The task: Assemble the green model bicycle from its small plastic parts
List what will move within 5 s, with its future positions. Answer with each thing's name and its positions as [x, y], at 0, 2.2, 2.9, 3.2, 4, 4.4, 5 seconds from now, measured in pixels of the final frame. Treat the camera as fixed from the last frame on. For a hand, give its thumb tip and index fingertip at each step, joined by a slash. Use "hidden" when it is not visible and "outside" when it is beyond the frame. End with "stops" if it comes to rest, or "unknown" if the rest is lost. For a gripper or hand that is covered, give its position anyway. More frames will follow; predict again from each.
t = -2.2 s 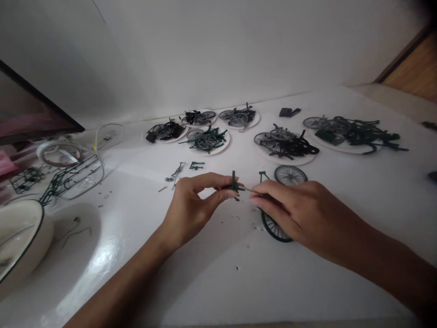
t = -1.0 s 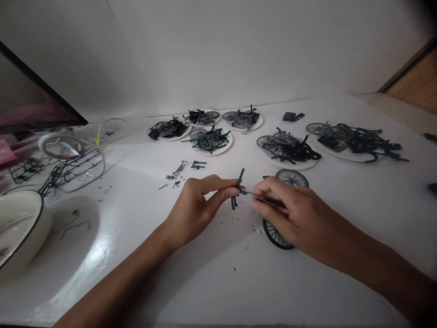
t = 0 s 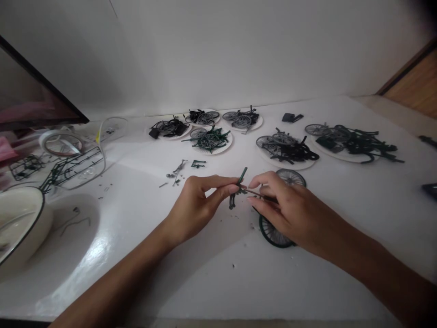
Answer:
small screwdriver: [259, 195] hidden [266, 173] [254, 169] [251, 180] stops
green front fork with mudguard: [238, 187] [220, 174] [225, 180] [228, 183] [228, 182] [229, 182] [233, 182]
green bicycle frame with rear wheel: [270, 225] [270, 225] [270, 225] [270, 225] [286, 243] stops
left hand: [240, 188]/[245, 180] [224, 170]/[228, 168] [229, 180]/[230, 176] [232, 180]/[232, 180] [230, 181]/[230, 179] [231, 183]/[231, 181] [236, 186]/[235, 182]

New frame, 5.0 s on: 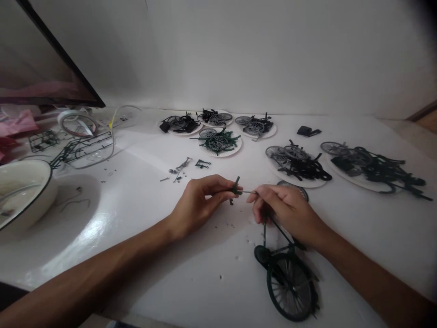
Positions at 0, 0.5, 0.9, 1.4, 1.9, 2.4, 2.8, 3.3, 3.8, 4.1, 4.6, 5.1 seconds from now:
small screwdriver: [254, 193] [254, 193] [253, 192] [255, 194] [263, 177] stops
green front fork with mudguard: [234, 190] [234, 187] [234, 184] [237, 190] [214, 171] [224, 188] [232, 190] [236, 194] [234, 192] [234, 192] [236, 192] [244, 201]
green bicycle frame with rear wheel: [282, 264] [283, 264] [284, 260] [283, 265] [277, 240] [278, 238] [273, 235] [274, 233] [274, 236] [272, 235] [273, 234] [250, 246]
left hand: [236, 195]/[236, 190] [235, 192]/[237, 187] [235, 190]/[237, 185] [237, 195]/[243, 187] [222, 177]/[223, 167] [230, 192]/[231, 188] [229, 195]/[234, 181] [230, 197]/[233, 198] [228, 194]/[231, 195] [228, 196]/[230, 196] [230, 196]/[232, 194] [236, 204]/[241, 201]
right hand: [256, 186]/[255, 214] [252, 193]/[247, 208] [251, 191]/[249, 209] [254, 189]/[258, 217] [254, 193]/[255, 172] [259, 193]/[258, 194] [261, 190]/[255, 189] [262, 187]/[252, 189] [263, 187]/[252, 189] [262, 188]/[251, 190] [263, 186]/[253, 189] [254, 198]/[249, 201]

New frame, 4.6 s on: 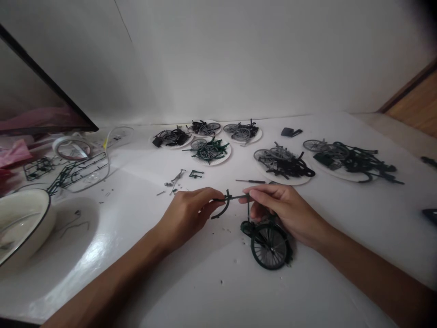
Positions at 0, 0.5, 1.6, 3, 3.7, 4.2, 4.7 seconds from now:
green front fork with mudguard: [227, 199] [235, 206] [247, 192] [245, 192] [240, 197] [241, 197] [245, 193]
green bicycle frame with rear wheel: [265, 233] [246, 248] [255, 230] [257, 233] [254, 241] [258, 244] [256, 237]
left hand: [221, 203]/[223, 201] [228, 209]/[232, 206] [237, 228]/[238, 224] [247, 233]/[245, 233] [252, 233]/[246, 228] [255, 251]/[256, 233] [245, 236]/[246, 223]
right hand: [250, 190]/[242, 193] [242, 202]/[239, 205] [254, 185]/[250, 198] [252, 187]/[250, 200] [244, 193]/[244, 201] [246, 194]/[245, 205] [249, 190]/[245, 198]

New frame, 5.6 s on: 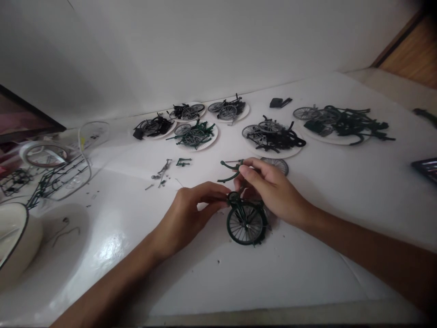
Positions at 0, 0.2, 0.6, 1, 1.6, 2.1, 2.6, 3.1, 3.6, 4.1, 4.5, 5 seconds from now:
green front fork with mudguard: [235, 170] [235, 170] [234, 171] [232, 171] [232, 173] [231, 174] [230, 176] [225, 188] [221, 190] [222, 194] [220, 193] [219, 190]
green bicycle frame with rear wheel: [245, 210] [245, 210] [246, 216] [245, 217] [244, 216] [246, 219] [244, 221] [245, 228] [246, 232] [246, 232] [249, 231] [249, 223]
left hand: [228, 206]/[233, 193] [227, 206]/[232, 193] [232, 211]/[237, 197] [232, 206]/[234, 198] [222, 208]/[232, 196] [233, 219]/[241, 203] [233, 219]/[241, 208] [156, 158]/[161, 162] [219, 205]/[219, 187] [218, 198]/[219, 198] [217, 197]/[216, 200] [218, 195]/[213, 201]
right hand: [240, 165]/[238, 176] [240, 165]/[239, 177] [239, 165]/[239, 178] [238, 166]/[237, 180] [237, 168]/[237, 182] [236, 170]/[237, 184] [231, 173]/[235, 185] [227, 183]/[233, 193] [226, 188]/[229, 193] [233, 178]/[222, 177] [228, 185]/[228, 179] [228, 179]/[230, 183]

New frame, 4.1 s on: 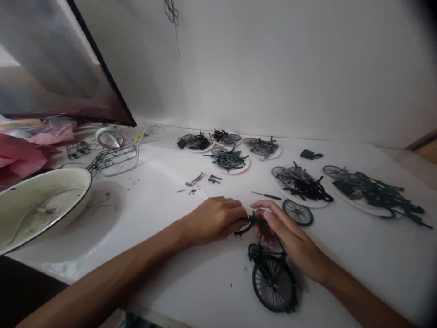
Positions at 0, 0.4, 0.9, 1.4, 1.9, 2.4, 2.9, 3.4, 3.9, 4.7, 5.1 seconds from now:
green front fork with mudguard: [251, 220] [249, 219] [248, 216] [245, 214] [233, 203] [237, 210] [241, 216] [240, 216] [234, 208] [239, 204] [243, 206]
green bicycle frame with rear wheel: [269, 265] [272, 264] [271, 257] [251, 257] [231, 241] [234, 249] [237, 257] [235, 255] [230, 249] [239, 241] [241, 243]
tiny silver bicycle fitting: hidden hidden hidden hidden hidden hidden hidden [190, 182] [210, 178] [258, 204] [261, 211]
left hand: [247, 223]/[244, 223] [246, 222]/[241, 224] [247, 220]/[238, 224] [244, 219]/[247, 216] [244, 209]/[241, 211] unknown
right hand: [267, 210]/[252, 205] [261, 215]/[258, 209] [260, 209]/[258, 213] [255, 217]/[257, 214] [244, 180]/[241, 178] [187, 180]/[188, 183] [191, 180]/[191, 183] [193, 183]/[193, 184] [209, 173]/[221, 184] [260, 203]/[255, 208] [260, 207]/[259, 210]

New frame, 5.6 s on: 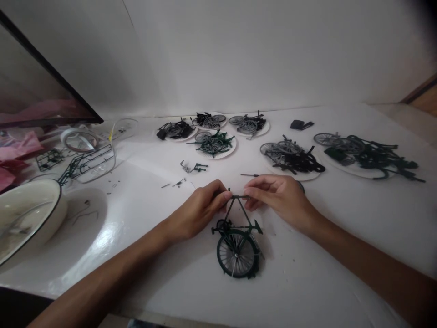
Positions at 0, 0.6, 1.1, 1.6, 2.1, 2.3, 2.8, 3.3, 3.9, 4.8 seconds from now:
small screwdriver: [253, 176] [253, 176] [253, 176] [253, 176] [253, 176] [253, 176] [261, 178] [253, 177] [245, 185] [244, 187]
green front fork with mudguard: [229, 194] [231, 199] [224, 192] [228, 197] [226, 196] [221, 219] [209, 199] [207, 196] [215, 200] [215, 201]
green bicycle frame with rear wheel: [236, 236] [237, 243] [241, 228] [248, 235] [244, 236] [246, 248] [237, 222] [233, 211] [241, 207] [242, 209]
tiny silver bicycle fitting: [244, 193] [238, 198] [238, 185] [241, 190] [237, 191] hidden hidden hidden hidden hidden
left hand: [232, 192]/[225, 205] [234, 199]/[221, 211] [228, 188]/[214, 203] [233, 197]/[221, 208] [236, 197]/[227, 203] [238, 196]/[236, 203] [218, 176]/[221, 193] [213, 171]/[213, 190] [222, 178]/[218, 190] [222, 180]/[216, 192]
right hand: [243, 189]/[244, 191] [237, 193]/[240, 196] [241, 191]/[239, 188] [243, 197]/[244, 198] [239, 199]/[241, 200] [238, 200]/[240, 203] [268, 181]/[263, 176] [262, 181]/[252, 178] [255, 188]/[248, 187] [254, 192]/[248, 191]

